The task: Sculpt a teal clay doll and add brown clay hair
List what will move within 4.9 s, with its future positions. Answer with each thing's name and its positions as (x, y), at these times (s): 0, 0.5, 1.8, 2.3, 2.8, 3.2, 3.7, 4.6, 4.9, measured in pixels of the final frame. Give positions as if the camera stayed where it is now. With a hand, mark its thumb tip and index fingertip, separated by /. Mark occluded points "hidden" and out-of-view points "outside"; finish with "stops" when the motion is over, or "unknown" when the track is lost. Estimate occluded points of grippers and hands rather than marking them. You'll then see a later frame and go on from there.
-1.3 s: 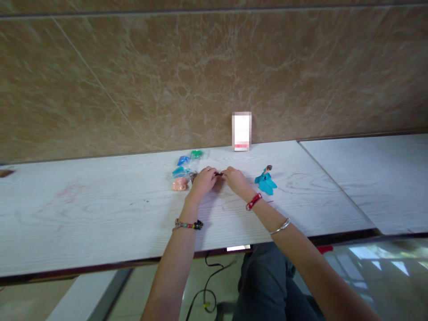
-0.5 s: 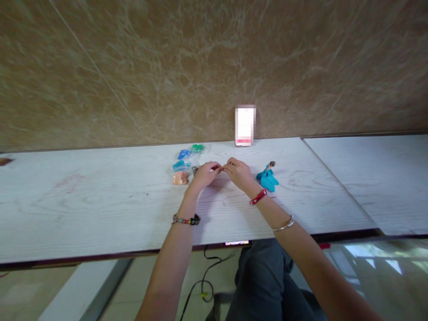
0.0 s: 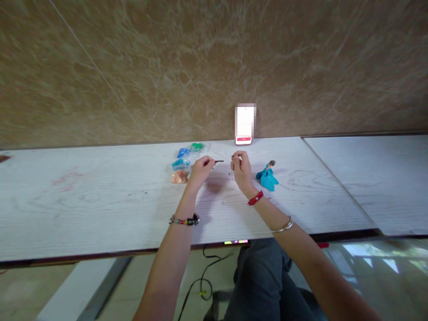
long brown clay strand: (218, 161) (216, 172) stops
small brown clay hair piece: (233, 156) (225, 167) hidden hidden hidden hidden hidden (267, 189) (281, 169)
left hand: (212, 162)/(214, 167) (213, 167)/(213, 163) (258, 175)/(265, 169) (257, 177)/(263, 173) (251, 174)/(254, 172) (249, 175)/(252, 174) (247, 175)/(251, 175) (246, 175)/(250, 175) (252, 172)/(255, 170)
right hand: (235, 156)/(233, 159) (224, 172)/(224, 169) unknown

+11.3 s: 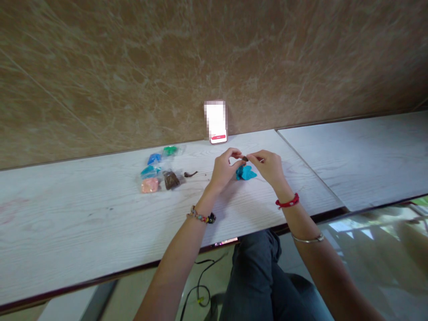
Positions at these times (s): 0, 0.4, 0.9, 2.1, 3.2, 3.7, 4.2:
right hand: (248, 156)/(246, 160) (245, 156)/(245, 161) (248, 161)/(243, 159) (250, 160)/(245, 156) (251, 163)/(245, 162) (251, 167)/(244, 161) (253, 170)/(248, 166)

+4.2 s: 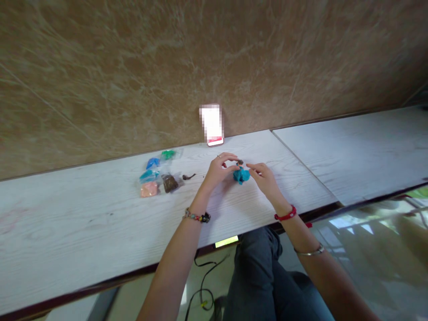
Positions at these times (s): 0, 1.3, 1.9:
left hand: (240, 167)/(239, 161) (237, 176)/(236, 170) (199, 173)/(200, 168)
right hand: (249, 170)/(245, 166) (242, 176)/(241, 170) (239, 182)/(236, 180)

